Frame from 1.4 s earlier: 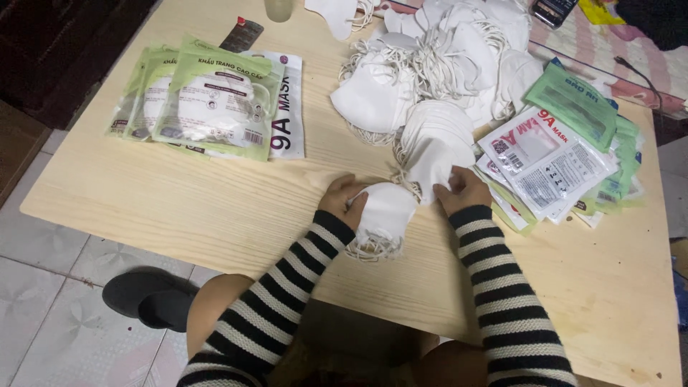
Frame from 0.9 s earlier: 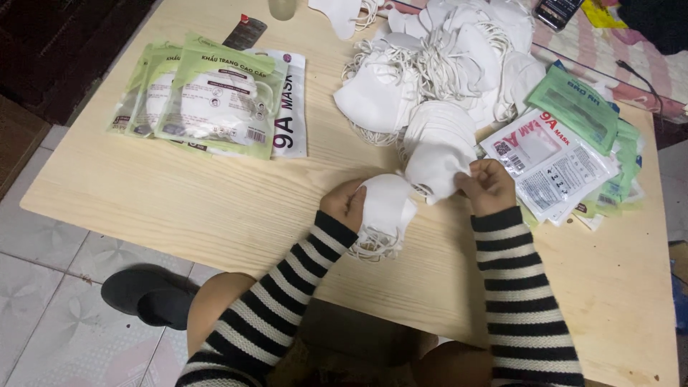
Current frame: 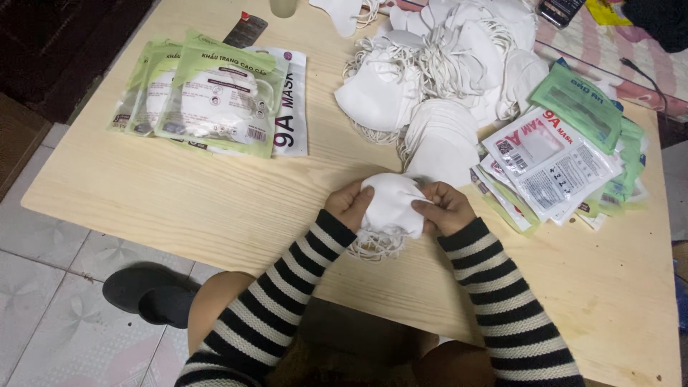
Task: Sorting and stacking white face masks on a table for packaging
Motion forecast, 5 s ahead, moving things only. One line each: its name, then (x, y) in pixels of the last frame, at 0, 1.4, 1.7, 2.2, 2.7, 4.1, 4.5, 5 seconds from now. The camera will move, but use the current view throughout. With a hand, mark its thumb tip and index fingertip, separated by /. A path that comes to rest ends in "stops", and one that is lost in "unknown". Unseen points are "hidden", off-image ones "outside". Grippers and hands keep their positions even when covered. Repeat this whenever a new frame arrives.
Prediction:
white face mask: hidden (411, 199) (397, 206) hidden hidden hidden hidden hidden
white face mask: hidden hidden hidden (446, 150) (445, 159) (439, 194) (403, 210) (397, 209)
right hand: (414, 201)/(422, 198) (435, 194)/(444, 202) (420, 201)/(430, 209) (431, 176)/(437, 172) (436, 191)/(438, 182) (468, 181)/(475, 164) (419, 193)/(423, 183) (420, 187)/(423, 181)

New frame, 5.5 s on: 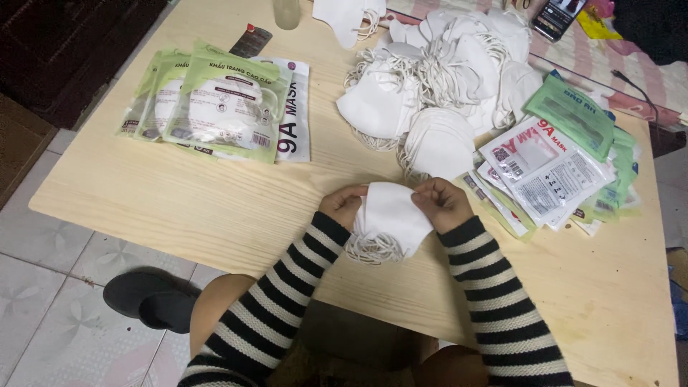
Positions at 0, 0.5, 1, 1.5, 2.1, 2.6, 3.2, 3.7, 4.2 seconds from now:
stack of white face masks: (389, 220) (384, 222) (374, 227) (430, 181) (430, 181) hidden hidden hidden hidden
stack of white face masks: hidden hidden (351, 181) (365, 195) (378, 212) (376, 212) (359, 205) (375, 212) (379, 213)
white face mask: hidden hidden hidden hidden hidden (431, 174) (397, 209) (385, 212) hidden
left hand: (362, 192)/(366, 186) (365, 196)/(365, 190) (311, 170)/(319, 168) (332, 173)/(338, 168) (352, 187)/(363, 183) (353, 185)/(362, 182) (347, 181)/(356, 175) (352, 184)/(361, 180) (356, 186)/(363, 179)
right hand: (414, 195)/(417, 191) (418, 190)/(420, 187) (375, 221)/(395, 184) (444, 184)/(464, 161) (442, 187)/(458, 162) (459, 171)/(462, 172) (414, 190)/(420, 183) (399, 195)/(403, 191) (432, 178)/(446, 167)

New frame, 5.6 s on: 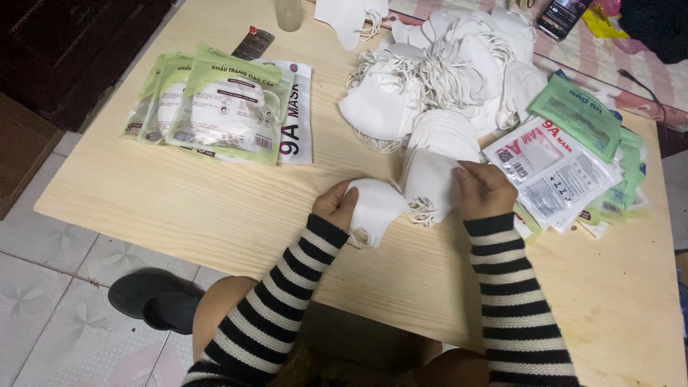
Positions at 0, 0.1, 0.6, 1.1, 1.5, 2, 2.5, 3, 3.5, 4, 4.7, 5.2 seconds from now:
stack of white face masks: (374, 211) (372, 208) (365, 214) (374, 218) (366, 217) (385, 221) (385, 221) (377, 216) (367, 210) (376, 208) (381, 213) (377, 213)
white face mask: (433, 183) (435, 181) (406, 213) (391, 215) (403, 213) hidden hidden hidden hidden hidden hidden hidden
white face mask: hidden hidden hidden hidden hidden hidden (431, 180) (440, 169) (391, 198) (383, 201) hidden hidden
left hand: (354, 185)/(361, 177) (348, 185)/(355, 176) (353, 182)/(363, 178) (362, 191)/(369, 188) (359, 185)/(368, 180) (368, 194)/(375, 190) (367, 195)/(372, 191) (357, 191)/(363, 187) (344, 182)/(351, 174) (352, 183)/(356, 177) (356, 188)/(361, 184) (355, 190)/(360, 186)
right hand: (458, 169)/(461, 164) (461, 168)/(466, 160) (422, 194)/(426, 185) (406, 197)/(411, 190) (420, 195)/(422, 188) (407, 191)/(405, 190) (433, 194)/(459, 160) (443, 168)/(454, 159) (397, 202)/(408, 187) (403, 187)/(408, 177) (442, 192)/(468, 167) (468, 166)/(471, 163)

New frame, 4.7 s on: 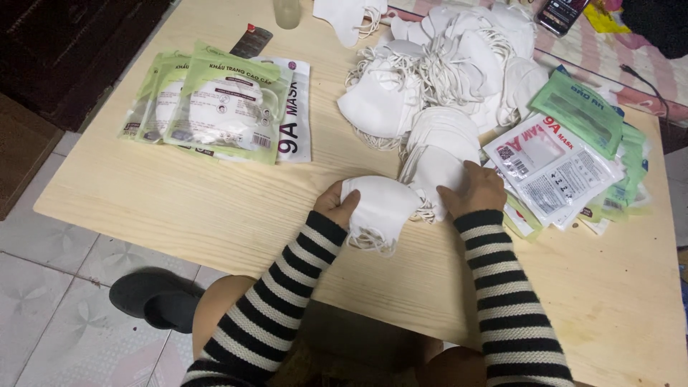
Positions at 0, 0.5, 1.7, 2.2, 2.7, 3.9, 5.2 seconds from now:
white face mask: hidden hidden (431, 175) (438, 182) (418, 202) hidden hidden
left hand: (355, 187)/(360, 183) (353, 189)/(359, 185) (364, 189)/(368, 180) (366, 190)/(370, 181) (359, 187)/(365, 182) (359, 198)/(375, 187) (363, 193)/(366, 194)
right hand: (441, 191)/(467, 165) (467, 164)/(470, 161) (435, 179)/(440, 173) (445, 184)/(457, 172) (428, 186)/(432, 174) (437, 193)/(464, 164) (431, 189)/(454, 161)

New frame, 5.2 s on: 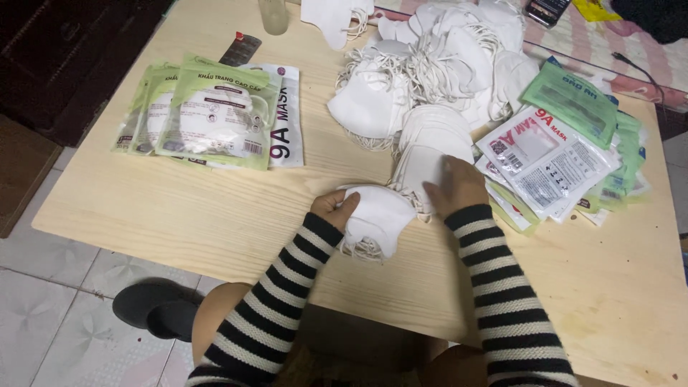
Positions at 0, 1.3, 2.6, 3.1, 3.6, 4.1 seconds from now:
white face mask: hidden hidden (424, 176) (420, 177) (432, 178) (383, 214)
right hand: (425, 186)/(447, 157) (442, 177)/(449, 164) (427, 184)/(445, 156) (431, 189)/(446, 166) (453, 166)/(457, 158) (396, 196)/(397, 190)

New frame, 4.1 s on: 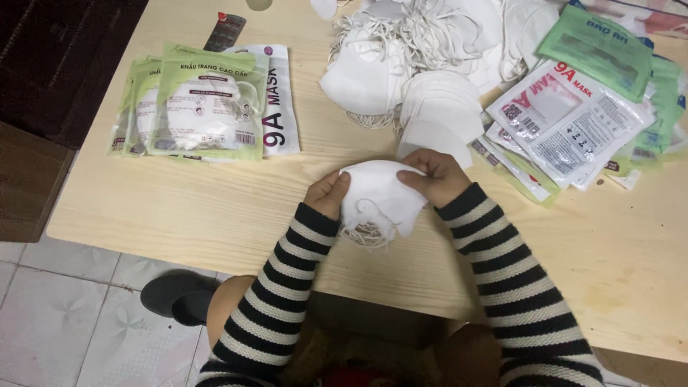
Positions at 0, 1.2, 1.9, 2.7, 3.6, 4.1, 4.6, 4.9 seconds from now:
white face mask: hidden (428, 150) (387, 196) hidden hidden hidden hidden hidden
white face mask: hidden hidden hidden (426, 146) (423, 186) (397, 196) (386, 195) (396, 185)
right hand: (399, 173)/(401, 167) (450, 142)/(457, 135) (405, 174)/(404, 169) (436, 159)/(456, 129) (451, 168)/(454, 147) (404, 175)/(404, 164) (398, 174)/(398, 164) (422, 159)/(420, 150)

